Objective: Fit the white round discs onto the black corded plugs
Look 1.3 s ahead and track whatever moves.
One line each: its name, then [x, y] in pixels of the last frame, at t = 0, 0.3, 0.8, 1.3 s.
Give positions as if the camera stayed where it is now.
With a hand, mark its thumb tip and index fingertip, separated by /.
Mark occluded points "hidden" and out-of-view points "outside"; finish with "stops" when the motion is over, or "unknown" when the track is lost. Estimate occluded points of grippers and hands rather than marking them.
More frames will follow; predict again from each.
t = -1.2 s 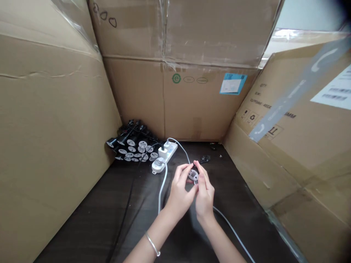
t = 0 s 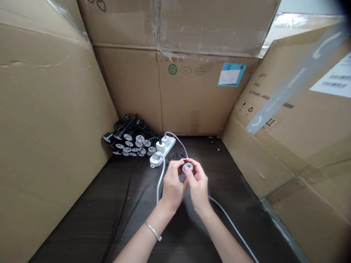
black miniature street lamp with white base disc: [184, 163] [187, 162] [185, 155] [116, 116]
left hand: [187, 172]/[185, 162] [188, 173]/[188, 164] [173, 160]/[184, 161] [123, 129]/[125, 127]
right hand: [187, 167]/[187, 160] [187, 168]/[188, 162] [189, 174]/[184, 162] [178, 179]/[184, 161]

